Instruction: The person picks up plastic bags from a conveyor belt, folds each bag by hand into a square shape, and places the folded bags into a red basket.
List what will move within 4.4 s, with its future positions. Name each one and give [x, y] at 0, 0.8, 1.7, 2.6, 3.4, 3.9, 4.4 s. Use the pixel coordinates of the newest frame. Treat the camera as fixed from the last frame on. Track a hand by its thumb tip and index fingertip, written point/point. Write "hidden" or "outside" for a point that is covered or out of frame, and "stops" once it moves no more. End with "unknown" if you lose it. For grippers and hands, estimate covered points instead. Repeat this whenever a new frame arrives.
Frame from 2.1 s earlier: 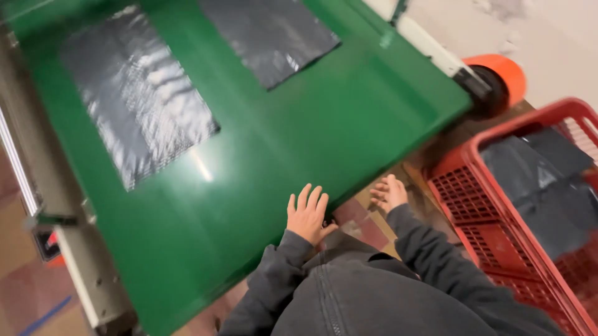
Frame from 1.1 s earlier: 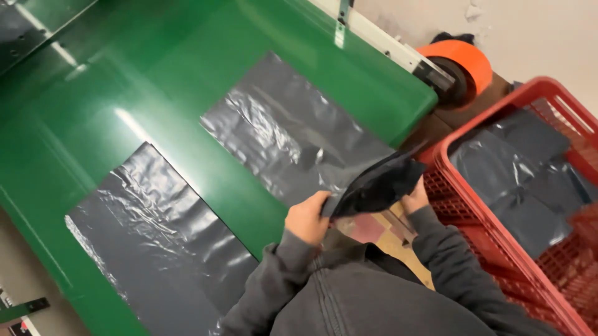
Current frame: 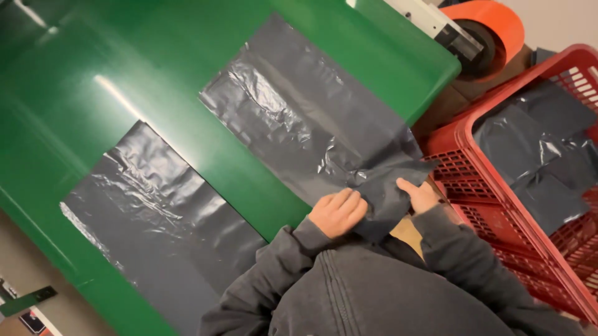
dark gray plastic bag: [313, 131] [328, 119] [303, 104] [283, 88] [279, 94] [281, 99] [300, 106]
left hand: [364, 200]/[364, 199] [292, 153]/[299, 140] [293, 133]/[319, 137] [287, 159]/[267, 158] [245, 124]/[222, 113] [226, 123]/[258, 108] [272, 134]/[254, 125]
right hand: [390, 181]/[401, 173] [389, 183]/[394, 182] [362, 97]/[329, 92] [358, 89]/[369, 94] [274, 61]/[264, 43] [282, 60]/[279, 53] [319, 126]/[307, 99]

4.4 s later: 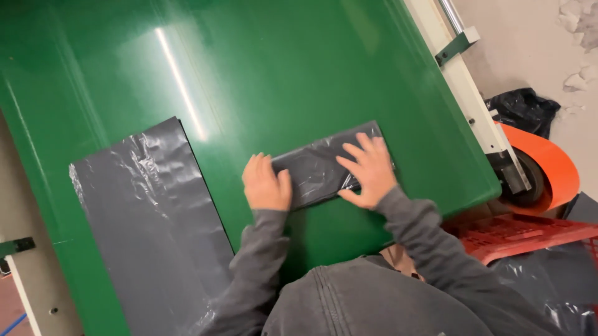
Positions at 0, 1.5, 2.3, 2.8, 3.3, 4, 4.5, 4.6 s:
dark gray plastic bag: [327, 166] [331, 205] [345, 251] stops
dark gray plastic bag: [151, 233] [151, 233] [151, 233] [202, 251] outside [210, 253] [218, 247] [222, 249]
left hand: [288, 169]/[274, 154] [310, 186]/[300, 186] outside outside outside [155, 269]/[144, 262] [185, 249]/[197, 240] [153, 251]/[188, 237]
right hand: [337, 188]/[336, 158] [331, 201]/[339, 197] [310, 308]/[310, 298] [289, 283]/[294, 281] outside/[299, 330] [227, 203]/[223, 179] [227, 199]/[225, 184] [225, 207]/[224, 199]

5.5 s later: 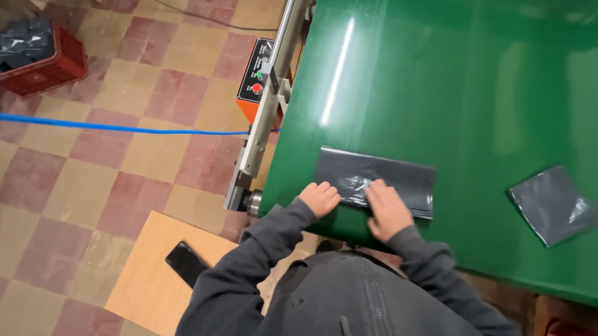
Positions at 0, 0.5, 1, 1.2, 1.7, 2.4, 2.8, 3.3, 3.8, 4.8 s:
dark gray plastic bag: [376, 183] [372, 175] [382, 183] [447, 193] [497, 175] outside outside outside outside hidden
dark gray plastic bag: hidden hidden hidden hidden hidden hidden [545, 37] [545, 37] [496, 158] [446, 153]
left hand: [339, 199]/[334, 199] [342, 140]/[346, 169] [372, 166]/[367, 156] [435, 169]/[435, 162] [492, 160]/[476, 143] [498, 258]/[506, 253] [399, 243]/[396, 249] [360, 231]/[354, 212] [443, 223]/[465, 219] [433, 97]/[419, 99]
right hand: [375, 214]/[368, 188] [369, 210]/[359, 204] [385, 202]/[389, 199] [441, 208]/[459, 203] [503, 189]/[520, 191] outside outside [485, 245]/[461, 246] [472, 254]/[491, 248] [521, 120]/[536, 105]

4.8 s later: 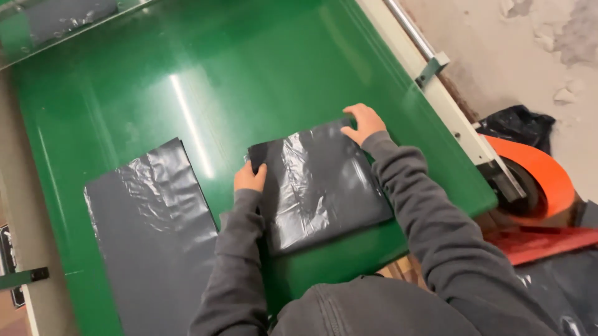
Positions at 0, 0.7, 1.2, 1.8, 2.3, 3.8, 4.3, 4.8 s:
dark gray plastic bag: [318, 185] [306, 213] [320, 216] [329, 212] [328, 205] [348, 215] stops
dark gray plastic bag: [154, 247] [154, 247] [154, 247] [154, 247] [154, 247] [181, 263] outside [190, 237]
left hand: [265, 163]/[258, 168] [229, 206]/[269, 201] [309, 266]/[287, 243] [310, 243]/[310, 241] [310, 250]/[310, 245] outside outside [135, 250]/[123, 242]
right hand: [344, 133]/[346, 114] [348, 192]/[344, 188] [370, 211]/[362, 209] [309, 252]/[305, 214] [322, 248]/[311, 220] [280, 290]/[281, 291] outside [231, 177]/[228, 183]

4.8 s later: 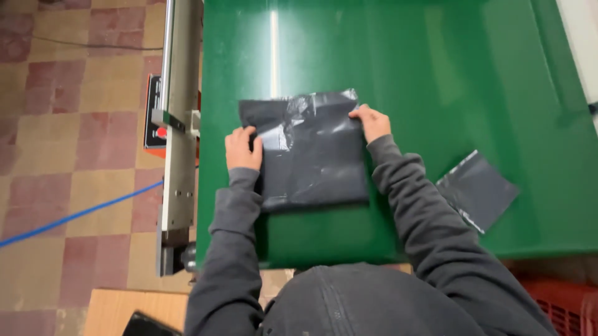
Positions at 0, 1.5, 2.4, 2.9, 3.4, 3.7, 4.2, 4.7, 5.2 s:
dark gray plastic bag: [306, 151] [308, 177] [380, 209] [475, 183] [473, 202] outside outside outside outside
left hand: [261, 142]/[255, 131] [279, 218]/[273, 216] [370, 205]/[361, 197] [467, 169]/[446, 163] [484, 196]/[485, 185] outside outside outside outside
right hand: [361, 111]/[353, 116] [298, 220]/[287, 190] [402, 217]/[415, 212] [512, 196]/[512, 204] [512, 215]/[564, 193] outside outside outside outside/[541, 321]

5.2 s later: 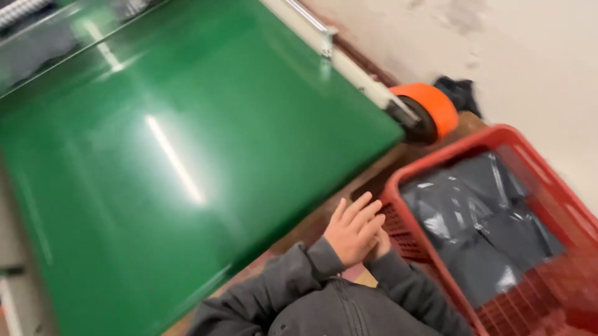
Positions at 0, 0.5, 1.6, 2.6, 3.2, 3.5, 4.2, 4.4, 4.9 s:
dark gray plastic bag: hidden hidden hidden [109, 95] [109, 95] [230, 167] [234, 183] [232, 182] [241, 188]
left hand: [378, 237]/[382, 213] [206, 330]/[203, 293] [137, 309]/[112, 329] [208, 299]/[203, 279] [235, 270]/[230, 249] [251, 240]/[252, 236] [172, 183]/[177, 183] [179, 176]/[180, 179] [173, 172]/[169, 173]
right hand: [378, 218]/[359, 212] [220, 245]/[183, 279] [145, 295]/[124, 316] [286, 220]/[294, 222] [294, 226]/[300, 220] [290, 242]/[295, 213] [274, 163]/[281, 152] [261, 147]/[267, 136] [244, 145]/[243, 130]

